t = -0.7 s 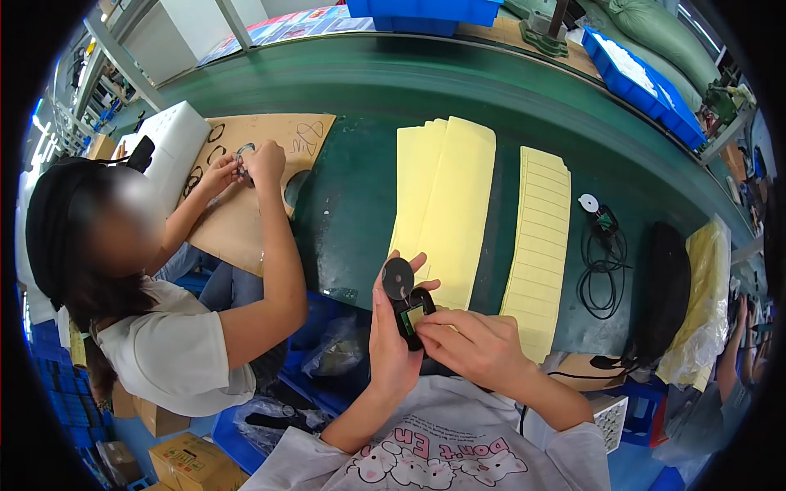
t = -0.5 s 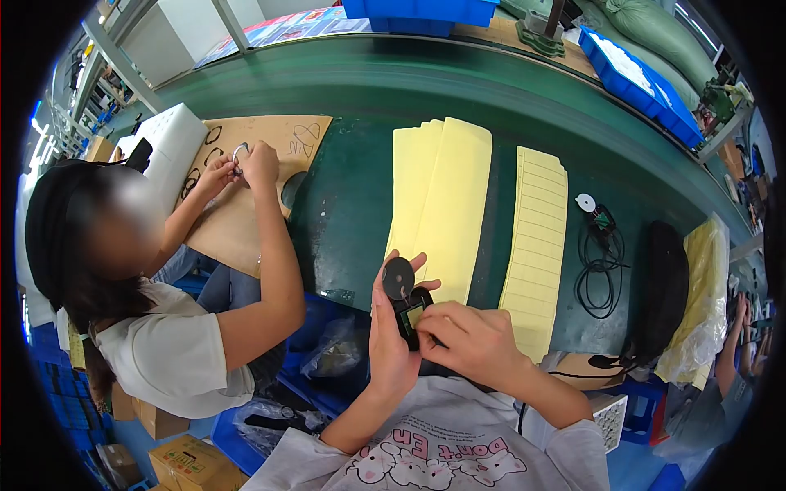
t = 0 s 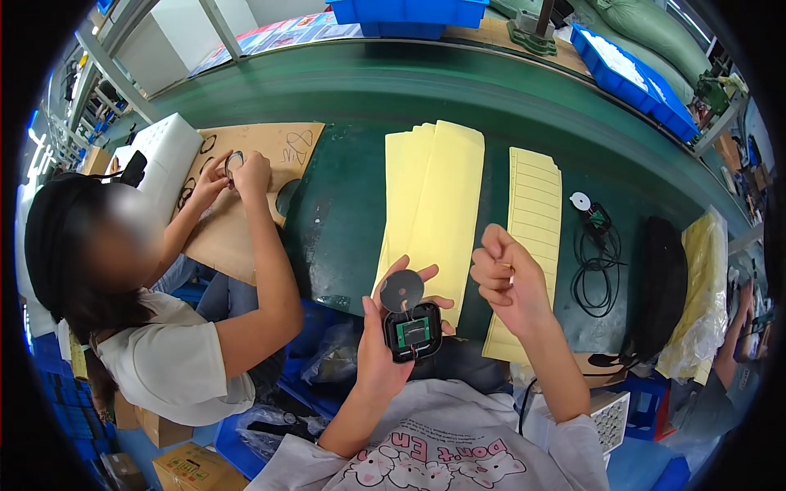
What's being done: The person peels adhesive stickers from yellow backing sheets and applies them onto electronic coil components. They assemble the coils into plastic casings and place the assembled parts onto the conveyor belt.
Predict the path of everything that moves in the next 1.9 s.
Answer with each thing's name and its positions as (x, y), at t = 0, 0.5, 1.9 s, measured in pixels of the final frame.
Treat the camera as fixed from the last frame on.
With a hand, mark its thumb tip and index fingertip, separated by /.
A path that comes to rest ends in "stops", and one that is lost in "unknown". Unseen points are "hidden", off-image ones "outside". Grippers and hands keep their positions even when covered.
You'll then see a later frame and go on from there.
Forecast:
black plastic casing with circuit board: (413, 333) (427, 331) (438, 318)
round copper coil with dark backing: (402, 291) (424, 314) (439, 321)
small yellow sticker backing strip: (505, 265) hidden (507, 312)
left hand: (359, 293)/(407, 259) (382, 302)/(434, 281) (424, 309)/(442, 283)
right hand: (495, 253)/(499, 255) (455, 315)/(451, 307) (461, 316)/(474, 318)

